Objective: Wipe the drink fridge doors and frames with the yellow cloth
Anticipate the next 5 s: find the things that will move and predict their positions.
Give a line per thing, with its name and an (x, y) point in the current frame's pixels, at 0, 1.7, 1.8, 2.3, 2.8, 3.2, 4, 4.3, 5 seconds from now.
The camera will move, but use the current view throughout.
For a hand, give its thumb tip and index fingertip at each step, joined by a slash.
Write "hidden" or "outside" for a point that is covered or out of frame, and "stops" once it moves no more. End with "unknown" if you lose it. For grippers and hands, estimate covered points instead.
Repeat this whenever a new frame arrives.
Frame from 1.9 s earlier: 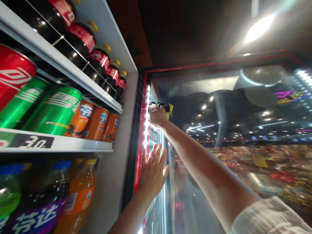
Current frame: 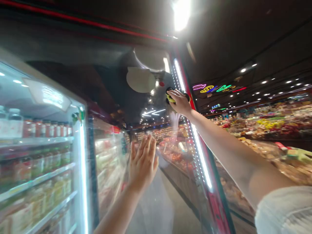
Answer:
yellow and black cloth: (175, 98) (192, 90) (196, 98) (206, 99) (242, 75) outside outside hidden hidden
red-framed glass fridge door: (102, 150) (146, 141) (146, 142) (161, 136) hidden hidden hidden hidden hidden
left hand: (155, 155)/(156, 138) (203, 140)/(203, 126) (204, 141)/(203, 126) (219, 141)/(217, 122) (277, 147)/(301, 105) outside unknown
right hand: (170, 102)/(166, 92) (190, 84)/(188, 83) (195, 88)/(191, 89) (205, 92)/(199, 91) unknown

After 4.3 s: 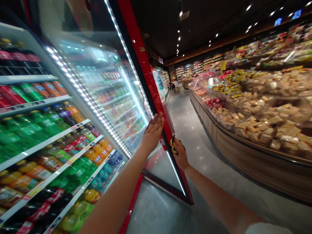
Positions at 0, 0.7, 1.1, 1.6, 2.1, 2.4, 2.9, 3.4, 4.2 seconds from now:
yellow and black cloth: (175, 145) (181, 169) (175, 155) (161, 123) (148, 140) (121, 166) outside outside outside
red-framed glass fridge door: (124, 107) (132, 114) (129, 110) (116, 122) (116, 138) (98, 145) (56, 177) (33, 198) (38, 175)
left hand: (158, 130)/(164, 118) (172, 149)/(178, 144) (168, 148)/(176, 139) (149, 132)/(153, 119) (129, 140)/(130, 123) (96, 147)/(89, 130) outside outside outside
right hand: (173, 148)/(169, 139) (179, 172)/(178, 162) (171, 160)/(170, 149) (160, 126)/(158, 117) (139, 133)/(138, 130) (108, 161)/(109, 154) outside outside outside

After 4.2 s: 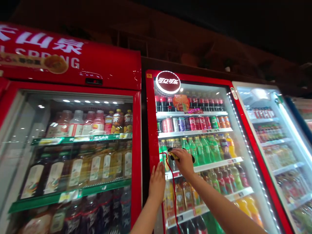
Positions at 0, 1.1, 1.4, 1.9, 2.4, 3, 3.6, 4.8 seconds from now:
yellow and black cloth: (179, 155) (168, 129) (167, 107) (169, 106) (181, 108) (200, 106) (210, 109) (213, 102)
red-framed glass fridge door: (207, 179) (196, 157) stops
left hand: (163, 178)/(165, 166) (164, 159)/(164, 148) (162, 146)/(163, 135) (165, 142)/(167, 132) (172, 142)/(173, 132) (190, 139)/(190, 129) (202, 137)/(200, 127) (211, 132)/(210, 123)
right hand: (176, 157)/(169, 151) (161, 133)/(156, 127) (161, 107)/(159, 102) (163, 109)/(160, 102) (176, 109)/(173, 103) (192, 105)/(191, 100) (203, 108)/(200, 104) (209, 103)/(206, 98)

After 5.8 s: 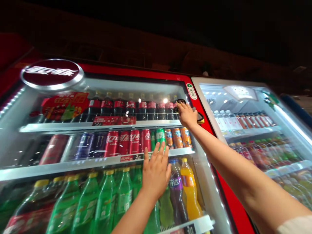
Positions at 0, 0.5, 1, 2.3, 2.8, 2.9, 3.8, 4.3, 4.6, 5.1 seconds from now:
yellow and black cloth: (189, 112) (199, 113) (213, 132) (185, 135) (189, 139) (201, 150) (227, 135) (229, 126) (219, 112) (215, 102)
left hand: (171, 164)/(169, 147) (183, 168)/(180, 151) (190, 187)/(187, 166) (147, 211)/(150, 185) (144, 218)/(147, 188) (147, 221)/(150, 189) (221, 187)/(220, 167) (238, 167)/(233, 151) (238, 164)/(230, 148) (234, 159)/(228, 146)
right hand: (179, 112)/(174, 105) (192, 113)/(185, 109) (207, 140)/(198, 129) (172, 139)/(166, 128) (180, 148)/(171, 136) (194, 155)/(184, 141) (233, 143)/(223, 134) (225, 129)/(215, 125) (214, 112)/(204, 107) (211, 102)/(203, 96)

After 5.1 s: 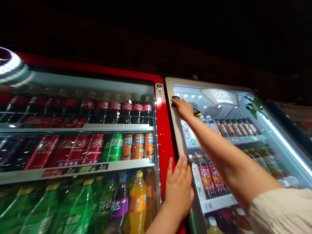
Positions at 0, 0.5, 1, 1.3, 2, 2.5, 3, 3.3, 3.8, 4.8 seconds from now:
yellow and black cloth: (186, 108) (194, 107) (214, 110) (209, 108) (234, 115) (242, 111) (255, 114) (262, 108) (272, 111) (306, 142)
left hand: (194, 182)/(191, 164) (196, 178)/(193, 159) (214, 167)/(211, 151) (230, 166)/(226, 150) (237, 166)/(232, 151) (248, 159)/(242, 147) (256, 148)/(252, 136) (257, 140)/(251, 130) (260, 135)/(257, 125) (287, 148)/(281, 136)
right hand: (181, 108)/(174, 101) (186, 105)/(181, 100) (204, 108)/(199, 101) (205, 108)/(197, 102) (228, 113)/(223, 105) (235, 109)/(228, 101) (247, 113)/(240, 105) (255, 109)/(246, 102) (263, 110)/(256, 103) (303, 142)/(291, 133)

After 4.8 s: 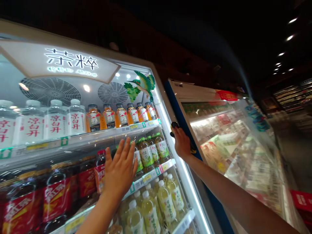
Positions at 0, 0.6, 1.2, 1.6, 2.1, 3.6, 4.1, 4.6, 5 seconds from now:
yellow and black cloth: (179, 135) (163, 121) (148, 119) (109, 123) (68, 130) outside outside outside outside
left hand: (136, 157)/(136, 140) (130, 169)/(130, 151) (102, 175)/(101, 155) (70, 183)/(71, 160) outside unknown
right hand: (176, 136)/(172, 127) (159, 125)/(149, 117) (136, 121)/(129, 113) (94, 127)/(81, 117) (41, 136)/(20, 126) unknown

